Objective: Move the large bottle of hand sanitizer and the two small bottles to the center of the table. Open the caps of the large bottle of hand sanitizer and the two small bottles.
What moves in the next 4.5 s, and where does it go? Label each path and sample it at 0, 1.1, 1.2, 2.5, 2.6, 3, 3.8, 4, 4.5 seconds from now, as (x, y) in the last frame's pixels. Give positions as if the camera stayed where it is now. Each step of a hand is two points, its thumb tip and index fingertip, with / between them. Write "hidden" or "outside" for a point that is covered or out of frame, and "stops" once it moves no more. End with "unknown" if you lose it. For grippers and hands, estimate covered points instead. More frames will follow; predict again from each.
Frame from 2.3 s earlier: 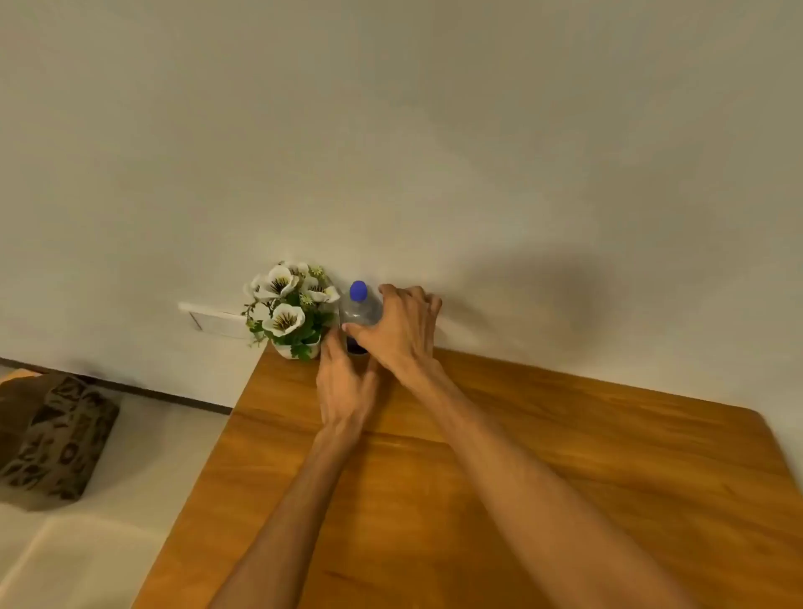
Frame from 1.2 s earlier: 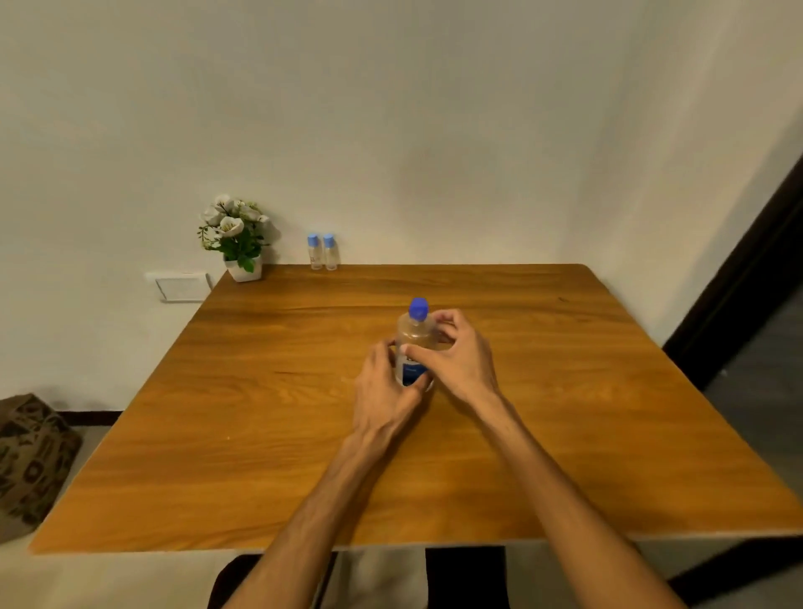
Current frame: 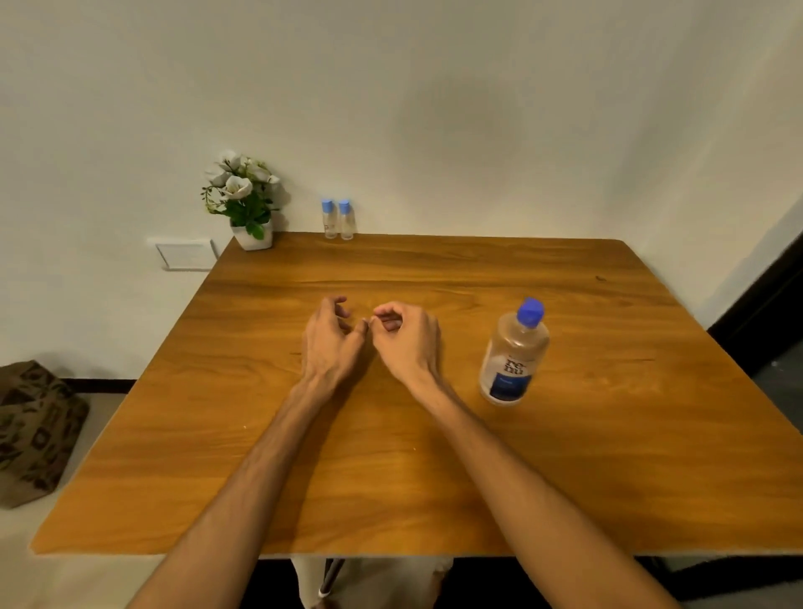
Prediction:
large clear sanitizer bottle: (513, 358) (513, 358) (513, 358) (513, 358) (513, 358) (601, 436) (670, 462) (668, 455) (654, 449)
dark blue bottle cap: (531, 313) (531, 313) (531, 313) (531, 313) (531, 313) (628, 378) (682, 364) (605, 410) (579, 428)
small clear bottle: (346, 226) (374, 276) (381, 296) hidden hidden hidden (460, 442) stops
small clear bottle: (330, 226) (351, 284) (355, 305) (402, 436) stops
small light blue cap: (345, 207) (374, 256) (381, 275) (447, 403) stops
small light blue cap: (327, 206) (349, 264) (354, 285) (403, 409) stops
left hand: (367, 319)/(347, 300) (359, 287)/(346, 281) (365, 313)/(351, 304) (519, 462)/(518, 448) (554, 433)/(549, 415) (588, 363)/(596, 341) (653, 365)/(635, 349) (595, 407)/(581, 382) (576, 435)/(566, 422)
right hand: (374, 321)/(375, 318) (368, 281)/(374, 278) (372, 308)/(380, 305) (562, 446)/(565, 437) (573, 438)/(593, 420) (544, 409)/(585, 355) (622, 444)/(669, 393) (628, 443)/(677, 394) (678, 493)/(732, 455)

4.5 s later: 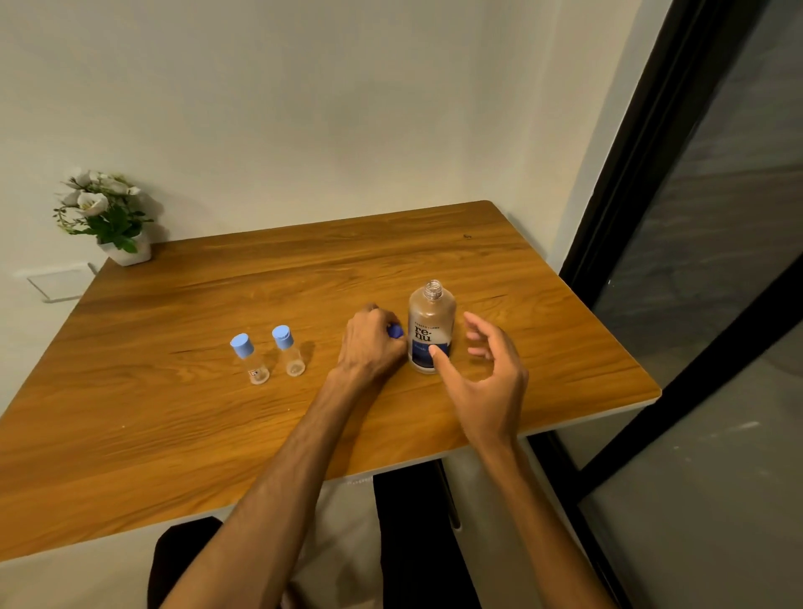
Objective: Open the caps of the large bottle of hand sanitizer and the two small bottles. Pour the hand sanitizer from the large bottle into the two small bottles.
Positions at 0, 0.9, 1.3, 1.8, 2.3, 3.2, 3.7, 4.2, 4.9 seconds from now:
large clear sanitizer bottle: (430, 329) (430, 329) (430, 329) (430, 329) (430, 329) (430, 329) (415, 319) (400, 310) (421, 332)
small clear bottle: (291, 359) (290, 360) (339, 361) (344, 366) (345, 357) (343, 362) (337, 350) (329, 348) (347, 368)
small light blue cap: (282, 335) (282, 334) (337, 338) (339, 346) (325, 316) (329, 335) stops
left hand: (400, 340)/(398, 333) (284, 339)/(282, 321) (339, 345)/(328, 339) (342, 359)/(346, 330) (334, 324)/(324, 316) (353, 368)/(338, 342) (345, 357)/(327, 338) (341, 354)/(323, 331) (357, 376)/(336, 345)
right hand: (435, 351)/(468, 316) (286, 365)/(286, 335) (336, 368)/(337, 349) (342, 367)/(345, 350) (334, 368)/(348, 348) (412, 359)/(433, 344) (391, 336)/(430, 287) (388, 338)/(402, 271) (400, 344)/(436, 297)

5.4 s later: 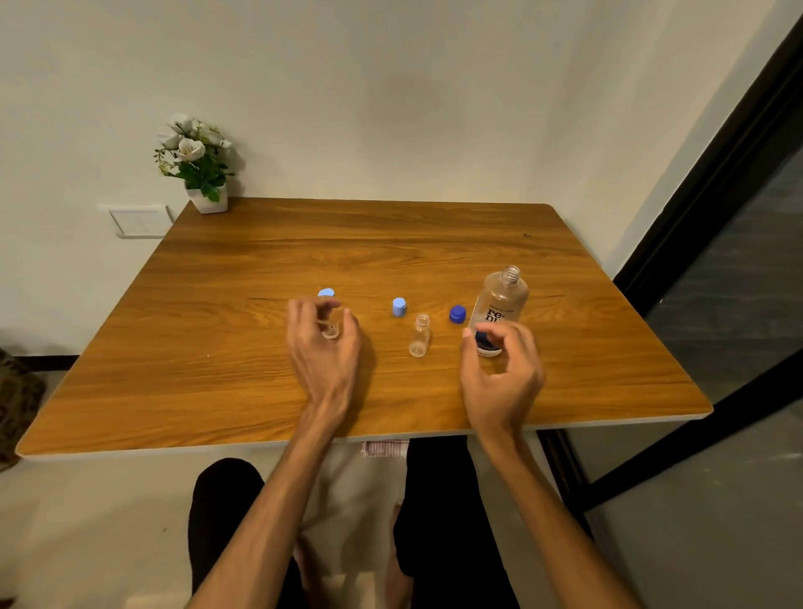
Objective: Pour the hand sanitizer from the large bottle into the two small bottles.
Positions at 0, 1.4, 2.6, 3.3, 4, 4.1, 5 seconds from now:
large clear sanitizer bottle: (498, 311) (498, 311) (494, 302) (512, 276) (506, 265) (505, 265) (507, 258)
small clear bottle: (420, 337) (420, 337) (422, 337) (439, 312) (432, 316) stops
small clear bottle: (329, 323) (358, 338) stops
small light blue cap: (326, 295) (312, 309) (314, 319) stops
left hand: (347, 314)/(338, 302) (326, 312)/(317, 300) (444, 338)/(425, 317) (461, 318)/(439, 296) (459, 319)/(435, 297) (458, 318)/(434, 297) (454, 317)/(428, 297)
right hand: (471, 334)/(481, 327) (343, 344)/(360, 326) (465, 310)/(510, 273) (503, 302)/(505, 236) (500, 294)/(491, 234) (500, 294)/(489, 234) (496, 287)/(482, 231)

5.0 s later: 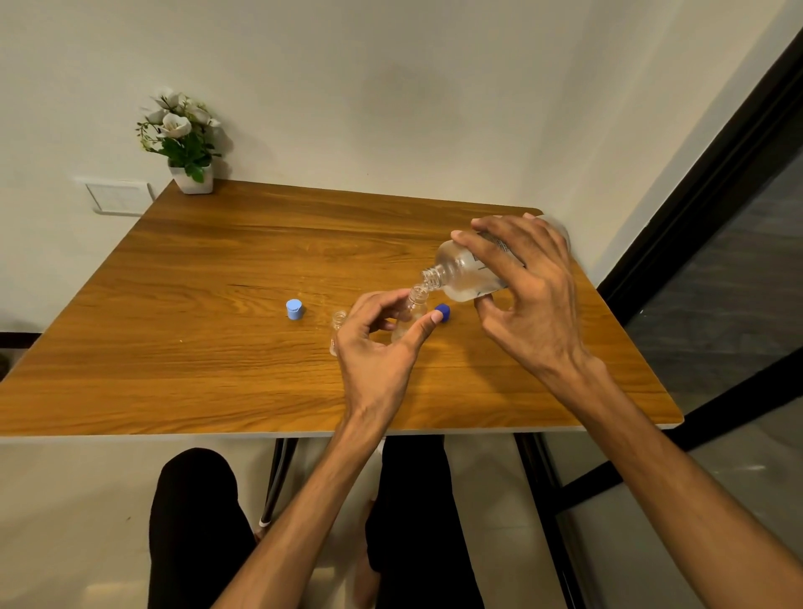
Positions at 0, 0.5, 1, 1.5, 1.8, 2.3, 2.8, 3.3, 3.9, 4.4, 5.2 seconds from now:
large clear sanitizer bottle: (493, 259) (492, 255) (492, 253) (490, 253) (490, 252) (489, 253) (488, 252) (485, 254) (484, 266) (491, 305) (490, 310)
small clear bottle: (409, 314) (407, 314) (407, 315) (405, 316) (405, 316) (405, 316) (404, 314) (404, 315) (406, 319) (437, 319) (431, 319)
left hand: (437, 316)/(411, 293) (433, 316)/(408, 293) (432, 318)/(407, 296) (431, 318)/(406, 295) (431, 318)/(407, 296) (430, 316)/(405, 293) (430, 316)/(406, 294) (430, 316)/(405, 292) (434, 320)/(410, 296) (455, 323)/(436, 304) (426, 320)/(409, 298)
right hand: (481, 288)/(469, 229) (485, 283)/(470, 224) (486, 280)/(470, 222) (485, 279)/(466, 223) (485, 278)/(466, 221) (484, 278)/(466, 222) (483, 278)/(464, 222) (480, 280)/(462, 225) (478, 292)/(463, 239) (471, 323)/(497, 271) (465, 327)/(504, 277)

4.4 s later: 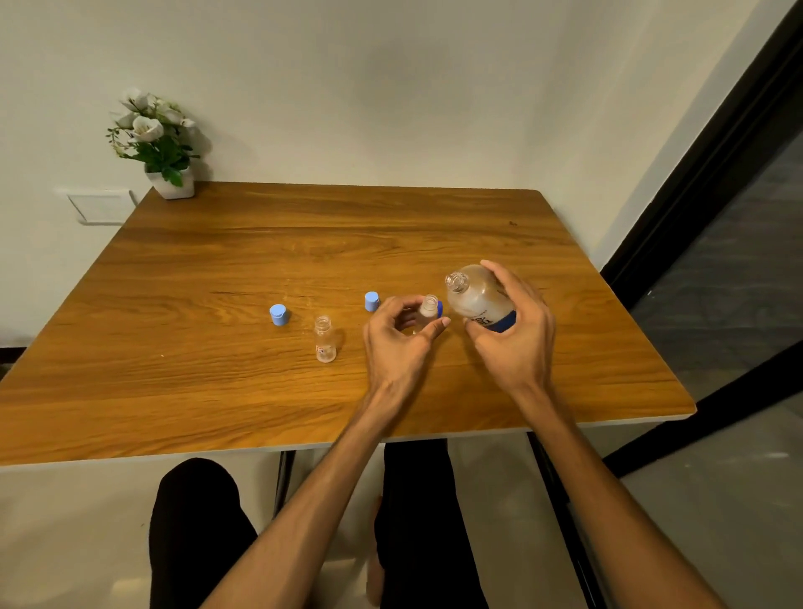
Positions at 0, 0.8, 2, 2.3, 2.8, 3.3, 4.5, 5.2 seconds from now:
large clear sanitizer bottle: (483, 300) (481, 306) (437, 275) (439, 269) (439, 264) (437, 260) (432, 258) (432, 255)
small clear bottle: (325, 340) (325, 340) (357, 331) (355, 332) (354, 332) (350, 332) stops
left hand: (446, 320)/(425, 301) (414, 320)/(394, 298) (381, 335)/(357, 308) (379, 336)/(353, 307) (376, 334)/(349, 308) (373, 334)/(347, 308) stops
right hand: (462, 320)/(488, 264) (456, 325)/(495, 270) (426, 308)/(413, 238) (429, 303)/(412, 237) (429, 297)/(408, 233) (430, 294)/(404, 230) (423, 288)/(398, 226) (419, 285)/(396, 225)

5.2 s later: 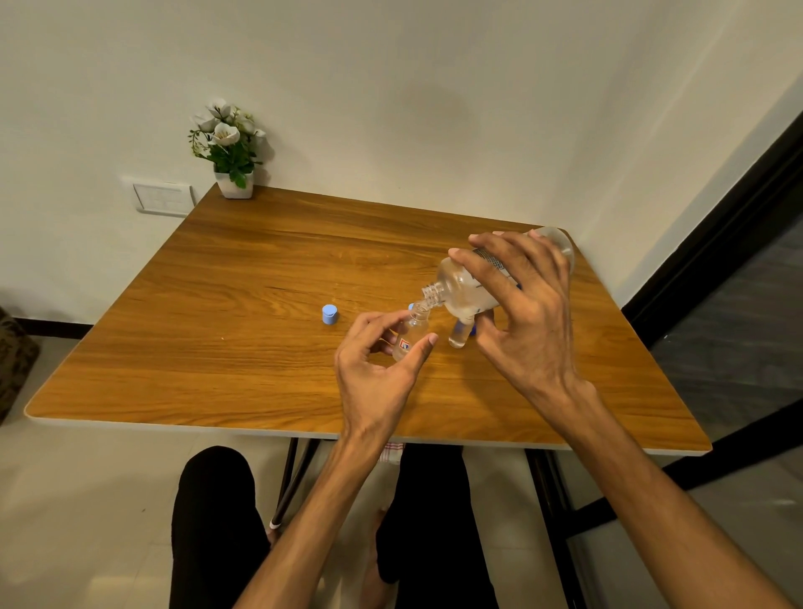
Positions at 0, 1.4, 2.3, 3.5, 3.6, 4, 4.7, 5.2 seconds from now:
large clear sanitizer bottle: (496, 274) (494, 268) (492, 266) (489, 261) (487, 262) (484, 260) stops
right hand: (477, 299)/(470, 244) (483, 295)/(464, 239) (485, 291)/(461, 240) (483, 284)/(456, 239) (480, 284)/(454, 238) (472, 284)/(450, 240) (469, 283)/(450, 241) (461, 280)/(447, 240)

